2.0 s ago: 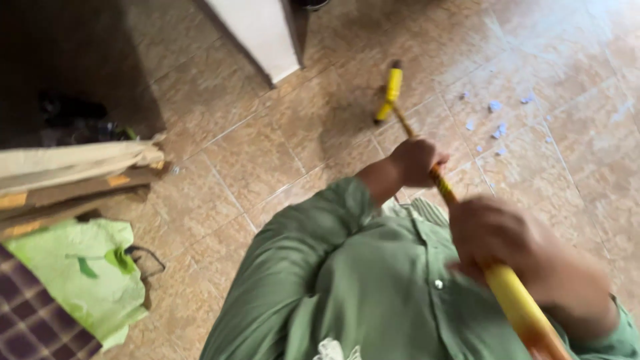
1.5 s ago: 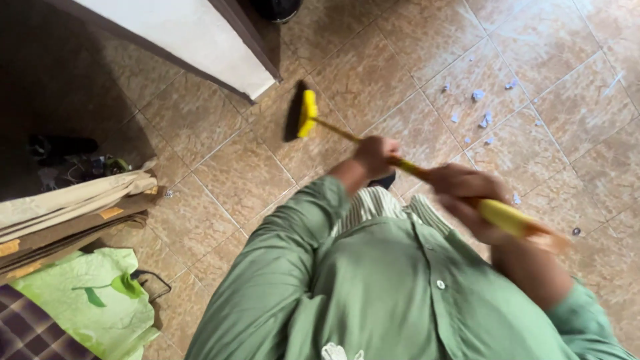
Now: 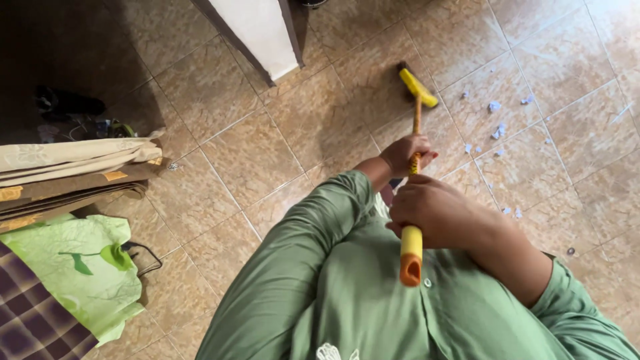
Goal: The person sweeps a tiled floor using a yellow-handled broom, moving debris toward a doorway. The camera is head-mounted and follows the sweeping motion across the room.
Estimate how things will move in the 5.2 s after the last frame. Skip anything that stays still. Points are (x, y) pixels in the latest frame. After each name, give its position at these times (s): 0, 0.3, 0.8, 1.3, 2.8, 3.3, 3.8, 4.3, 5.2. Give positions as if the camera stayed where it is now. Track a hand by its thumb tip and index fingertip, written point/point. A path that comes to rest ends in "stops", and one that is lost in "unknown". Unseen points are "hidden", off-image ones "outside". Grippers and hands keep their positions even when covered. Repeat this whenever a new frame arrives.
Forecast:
yellow broom with patterned handle: (415, 163) (405, 185) (389, 138) (534, 82) outside outside outside outside outside
left hand: (437, 154)/(424, 160) (418, 184)/(404, 182) (378, 149)/(380, 145) (518, 100)/(504, 103) outside (530, 19)/(519, 20) (443, 11)/(440, 12) (544, 49)/(529, 48) (512, 46)/(498, 40)
right hand: (388, 231)/(400, 225) (491, 311)/(514, 290) (436, 170)/(449, 175) (577, 117)/(606, 124) outside outside outside outside outside

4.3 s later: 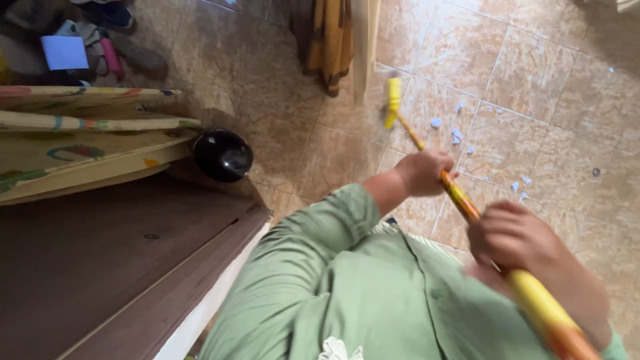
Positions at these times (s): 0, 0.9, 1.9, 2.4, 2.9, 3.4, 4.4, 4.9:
yellow broom with patterned handle: (445, 179) (408, 184) (496, 238) (502, 348) (487, 264) outside (548, 324) (543, 246)
pale blue paper scraps: (452, 134) (452, 134) (452, 134) (452, 134) (553, 177) (482, 73) stops
left hand: (456, 174)/(443, 176) (428, 177)/(415, 176) (484, 237)/(469, 224) (458, 337)/(461, 337) (450, 244)/(454, 239) outside (566, 338)/(565, 327) (485, 249)/(486, 242)
right hand: (460, 266)/(483, 268) (392, 252)/(409, 256) outside outside outside outside outside outside

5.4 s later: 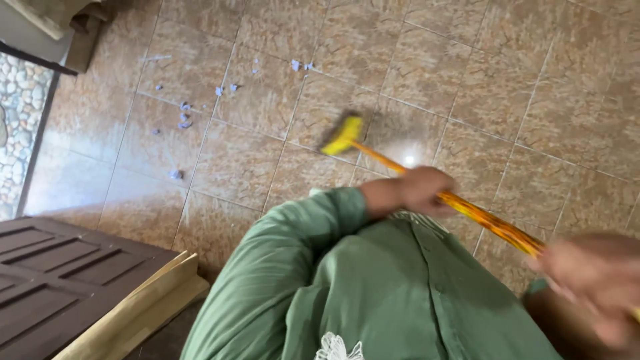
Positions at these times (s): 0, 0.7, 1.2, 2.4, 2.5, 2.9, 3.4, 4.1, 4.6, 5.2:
yellow broom with patterned handle: (444, 197) (377, 148) (560, 197) (521, 95) (497, 99) (436, 93) (491, 29) (503, 27) (505, 91) (518, 29)
left hand: (450, 210)/(444, 197) (372, 153)/(369, 152) (543, 208)/(539, 206) (519, 99)/(507, 99) (491, 105)/(478, 107) (426, 101)/(410, 105) (487, 47)/(475, 47) (464, 73)/(457, 71) (464, 131)/(471, 126) (489, 69)/(485, 62)
right hand: (536, 269)/(536, 260) (451, 188)/(459, 184) (556, 206)/(567, 197) (531, 135)/(539, 141) (513, 137)/(519, 146) (518, 119)/(517, 124) (506, 48)/(490, 51) outside (594, 70)/(595, 90) (594, 38)/(598, 57)

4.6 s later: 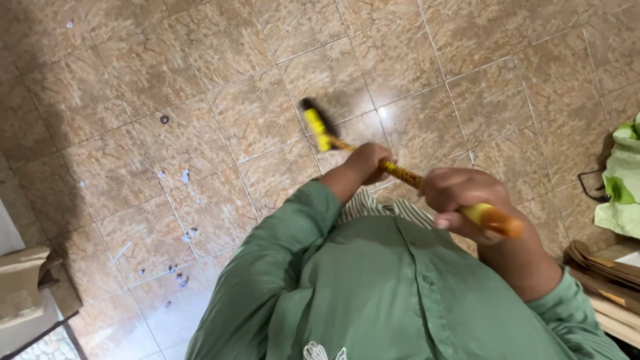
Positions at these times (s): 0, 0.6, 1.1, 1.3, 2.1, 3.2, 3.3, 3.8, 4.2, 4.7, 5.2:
yellow broom with patterned handle: (387, 166) (355, 124) (267, 151) (237, 176) (326, 49) outside outside outside outside (235, 15) outside
pale blue paper scraps: (178, 268) (178, 268) (178, 268) (115, 277) (173, 264) stops
left hand: (388, 173)/(390, 165) (365, 123)/(358, 118) (294, 137)/(286, 146) (265, 163)/(258, 169) (350, 54)/(343, 59) (384, 10)/(376, 11) (366, 28)/(356, 28) outside outside (265, 51)/(261, 58) outside
right hand: (425, 220)/(440, 223) (403, 205)/(420, 207) (279, 207)/(298, 202) (252, 206)/(271, 203) (348, 79)/(335, 50) outside outside outside outside outside outside

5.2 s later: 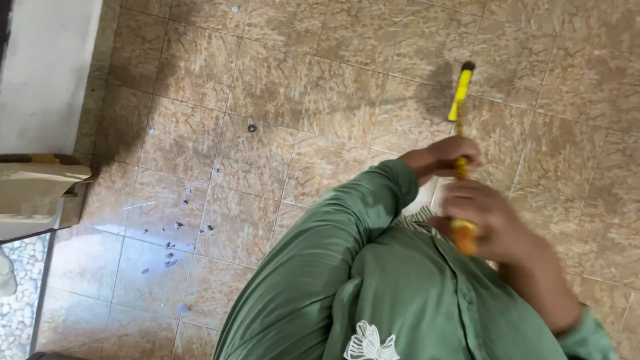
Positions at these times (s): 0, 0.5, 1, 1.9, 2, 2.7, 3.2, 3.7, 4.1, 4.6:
yellow broom with patterned handle: (461, 165) (342, 167) (439, 144) (526, 96) (589, 94) (453, 88) (602, 21) (455, 35) outside outside
left hand: (480, 167)/(468, 168) (352, 172)/(348, 170) (455, 149)/(442, 145) (510, 112)/(497, 114) (568, 112)/(559, 114) (432, 115)/(429, 110) (578, 64)/(581, 58) (443, 81)/(441, 73) (483, 44)/(477, 42) (481, 15)/(478, 15)
right hand: (447, 232)/(457, 225) (386, 200)/(397, 206) (451, 232)/(480, 225) outside outside (558, 86)/(561, 89) outside (533, 5)/(548, 5) outside outside

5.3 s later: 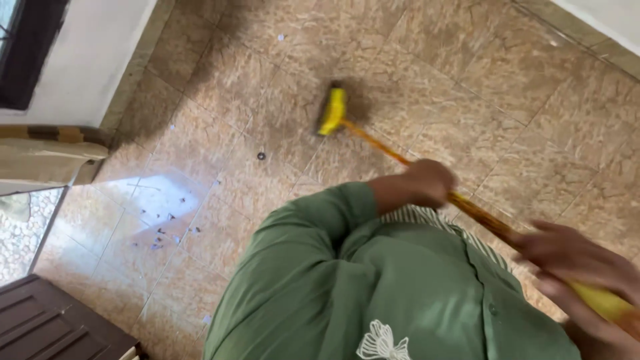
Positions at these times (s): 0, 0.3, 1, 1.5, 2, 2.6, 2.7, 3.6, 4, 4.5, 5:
yellow broom with patterned handle: (452, 198) (606, 192) (535, 133) outside (516, 131) outside outside (431, 34) outside outside outside
left hand: (444, 201)/(441, 192) (594, 208)/(590, 204) (498, 144)/(495, 137) outside (476, 149)/(474, 141) outside outside/(638, 75) (428, 68)/(420, 67) (480, 1)/outside (455, 34)/(453, 27) outside
right hand: (529, 283)/(526, 276) (612, 272)/(636, 248) outside outside (628, 154)/(637, 169) outside outside outside/(517, 0) outside outside outside

